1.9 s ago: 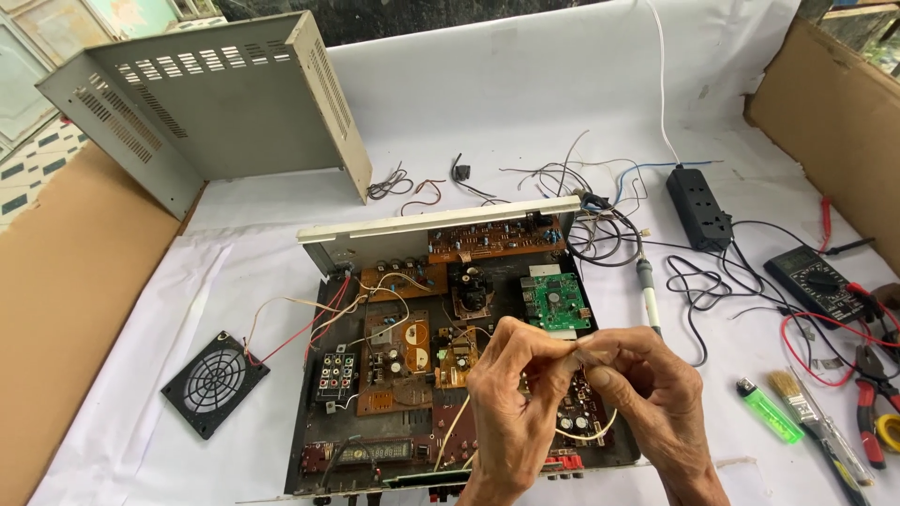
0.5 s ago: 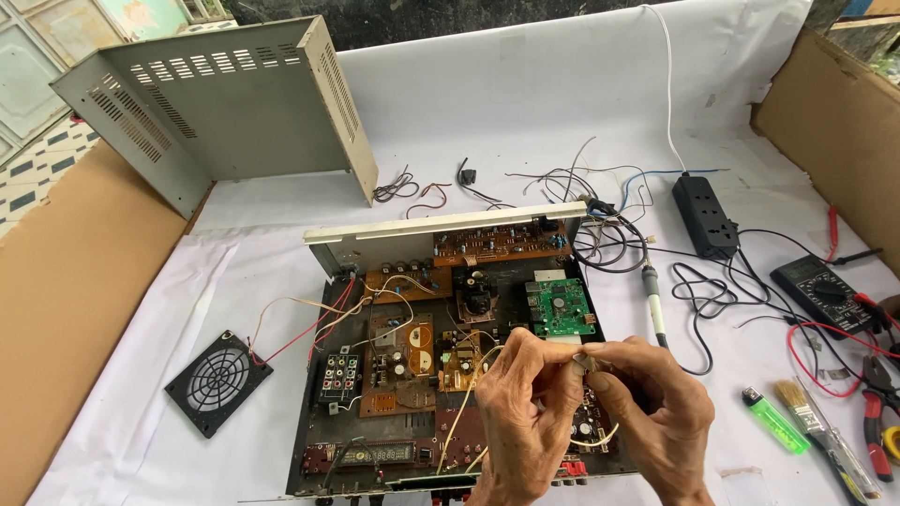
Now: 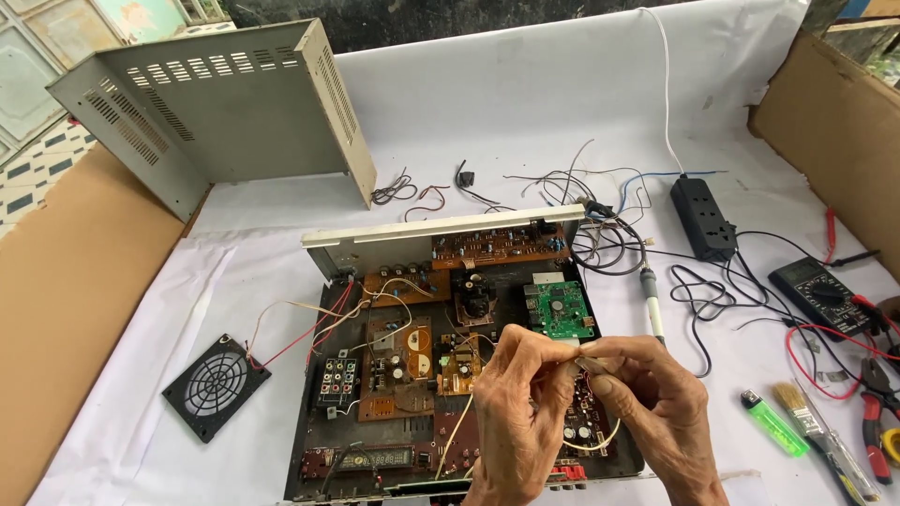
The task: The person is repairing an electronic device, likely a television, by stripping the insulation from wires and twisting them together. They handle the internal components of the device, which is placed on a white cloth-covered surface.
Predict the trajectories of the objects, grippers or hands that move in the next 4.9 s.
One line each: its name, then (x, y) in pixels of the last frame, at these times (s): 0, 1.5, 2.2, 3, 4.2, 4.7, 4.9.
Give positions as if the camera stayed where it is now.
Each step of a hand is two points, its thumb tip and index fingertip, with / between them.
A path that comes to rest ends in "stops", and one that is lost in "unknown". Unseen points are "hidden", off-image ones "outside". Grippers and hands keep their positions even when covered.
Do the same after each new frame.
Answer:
left hand: (576, 356)/(579, 356) (580, 368)/(581, 367) (567, 356)/(571, 355) (577, 363)/(572, 374) (567, 355)/(578, 342) (571, 353)/(578, 353) (574, 353)/(582, 358)

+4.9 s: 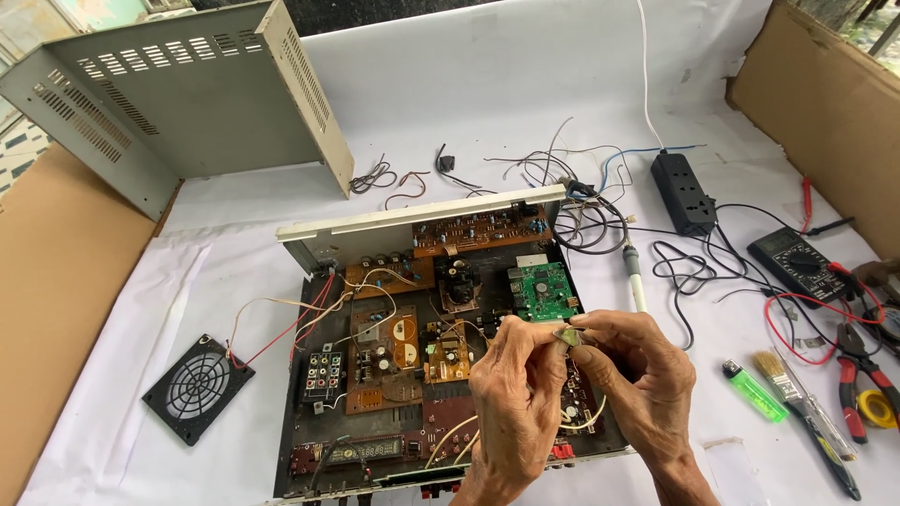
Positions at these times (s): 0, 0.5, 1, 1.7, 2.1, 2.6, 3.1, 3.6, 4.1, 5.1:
small metal knife blade: (570, 337) (570, 342) (575, 346) (580, 352) (586, 357) (684, 336) (684, 328) (654, 344) (646, 361) hidden
cream insulated wire: (568, 327) (571, 328) (576, 332) (578, 336) (568, 333) (610, 358) (621, 374) (582, 342) (578, 337) (574, 345)
left hand: (559, 338)/(567, 343) (561, 343)/(569, 347) (568, 351)/(574, 349) (573, 356)/(577, 355) (563, 350)/(567, 344) (607, 363)/(607, 368) (616, 375)/(616, 386) (579, 352)/(578, 357) (565, 347)/(577, 355) (573, 352)/(570, 359)
right hand: (575, 353)/(584, 325) (578, 355)/(594, 308) (578, 357)/(587, 315) (581, 364)/(574, 334) (597, 372)/(574, 317) (619, 342)/(608, 348) (631, 345)/(614, 360) (611, 346)/(579, 335) (586, 338)/(590, 342) (580, 351)/(580, 338)

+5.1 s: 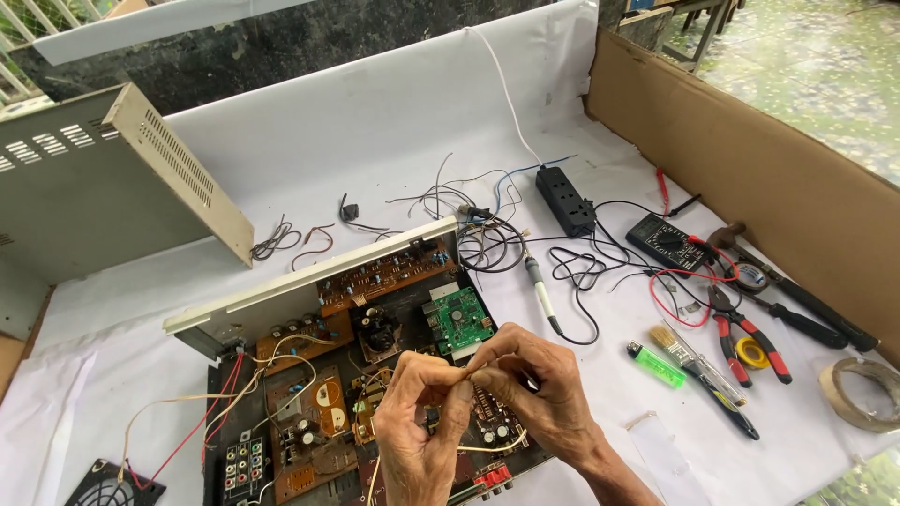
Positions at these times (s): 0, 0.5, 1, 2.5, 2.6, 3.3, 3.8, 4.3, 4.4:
small metal knife blade: hidden hidden (451, 369) (463, 373) (463, 375) (470, 375) (459, 371) stops
cream insulated wire: (467, 374) (438, 360) (440, 357) (443, 369) (445, 370) (456, 371) (452, 361) stops
left hand: (467, 381)/(467, 388) (436, 373)/(436, 376) (437, 370)/(439, 372) (441, 381)/(446, 392) (443, 382)/(447, 392) (446, 384)/(450, 394) (444, 374)/(446, 369) (446, 376)/(451, 373) (445, 375)/(449, 376)
right hand: (473, 379)/(471, 366) (481, 380)/(429, 333) (468, 382)/(436, 341) (472, 392)/(460, 359) (475, 393)/(463, 360) (478, 390)/(469, 360) (464, 385)/(452, 349) (467, 387)/(471, 338) (469, 387)/(471, 343)

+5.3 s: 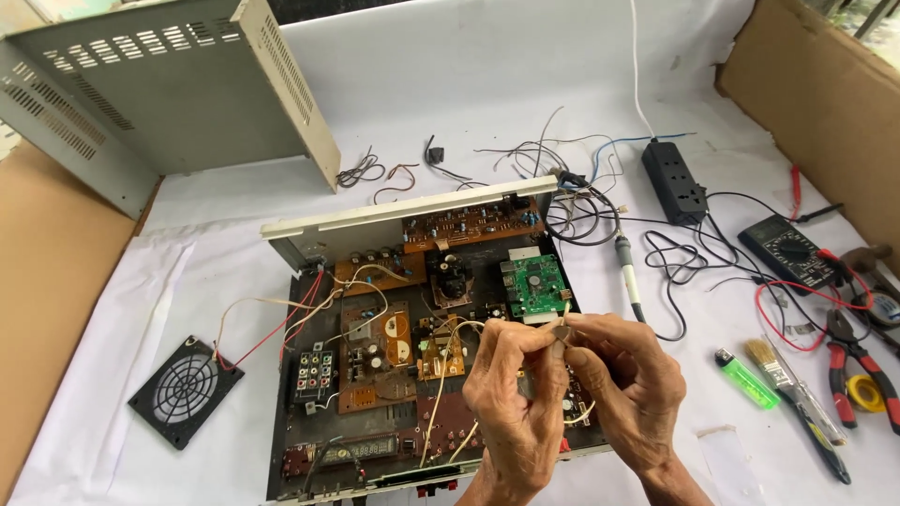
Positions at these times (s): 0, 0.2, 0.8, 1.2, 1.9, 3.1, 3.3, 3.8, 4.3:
small metal knife blade: (561, 335) (564, 336) (571, 340) (576, 343) (581, 345) (575, 344) (574, 344) (567, 345) (576, 352)
cream insulated wire: (560, 323) (562, 325) (565, 331) (572, 333) (574, 335) (571, 337) (570, 337) (564, 338) (575, 345)
right hand: (573, 354)/(580, 324) (577, 353)/(579, 328) (609, 360)/(576, 299) (590, 356)/(566, 322) (594, 360)/(575, 326) (578, 357)/(577, 332) (581, 356)/(578, 333) (573, 361)/(576, 331) (587, 365)/(586, 335)

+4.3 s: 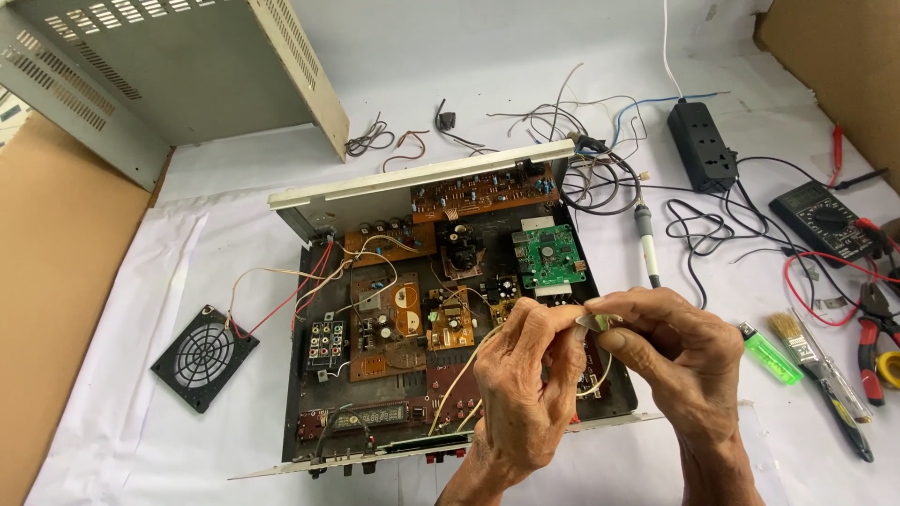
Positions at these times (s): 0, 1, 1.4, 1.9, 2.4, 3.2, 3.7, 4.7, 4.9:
small metal knife blade: (591, 322) (671, 321) (690, 320) (726, 327) (748, 356) stops
cream insulated wire: (589, 315) (564, 314) (567, 322) (539, 324) (521, 329) (489, 329) (610, 332) stops
left hand: (573, 322)/(588, 316) (556, 324)/(563, 318) (559, 334)/(555, 322) (529, 327)/(524, 321) (517, 323)/(504, 321) (490, 321)/(491, 316) (602, 335)/(600, 325) (603, 335)/(609, 340) (601, 331)/(602, 342)
right hand: (601, 336)/(602, 304) (732, 243)/(731, 221) (691, 335)/(682, 324) (758, 328)/(751, 311) (839, 380)/(842, 378) (846, 377)/(857, 370) (834, 353)/(840, 349) (634, 337)/(622, 328) (622, 326)/(619, 329)

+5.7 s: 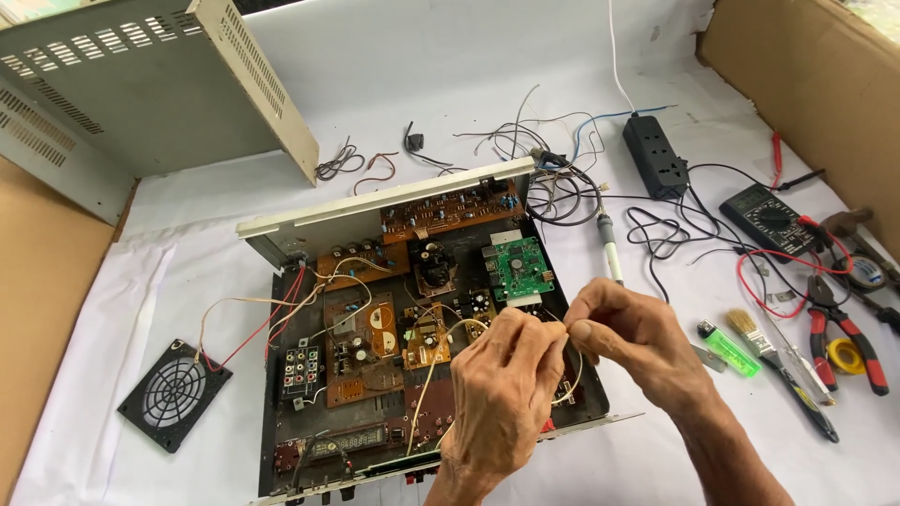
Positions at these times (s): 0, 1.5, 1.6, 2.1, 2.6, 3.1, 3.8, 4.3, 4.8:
cream insulated wire: (567, 329) (549, 324) (554, 327) (553, 325) (553, 322) (562, 323) (549, 317) (531, 312) (473, 313)
left hand: (560, 329)/(556, 339) (537, 333)/(542, 343) (550, 332)/(549, 337) (538, 332)/(544, 344) (534, 329)/(542, 341) (534, 326)/(534, 310) (534, 315)/(541, 307) (528, 312)/(527, 314) (462, 318)/(464, 315)
right hand: (572, 327)/(570, 330) (557, 326)/(559, 319) (561, 328)/(564, 326) (560, 325)/(562, 315) (561, 333)/(564, 312) (588, 309)/(596, 311) (563, 329)/(563, 299) (562, 310)/(566, 308) (562, 330)/(567, 293)

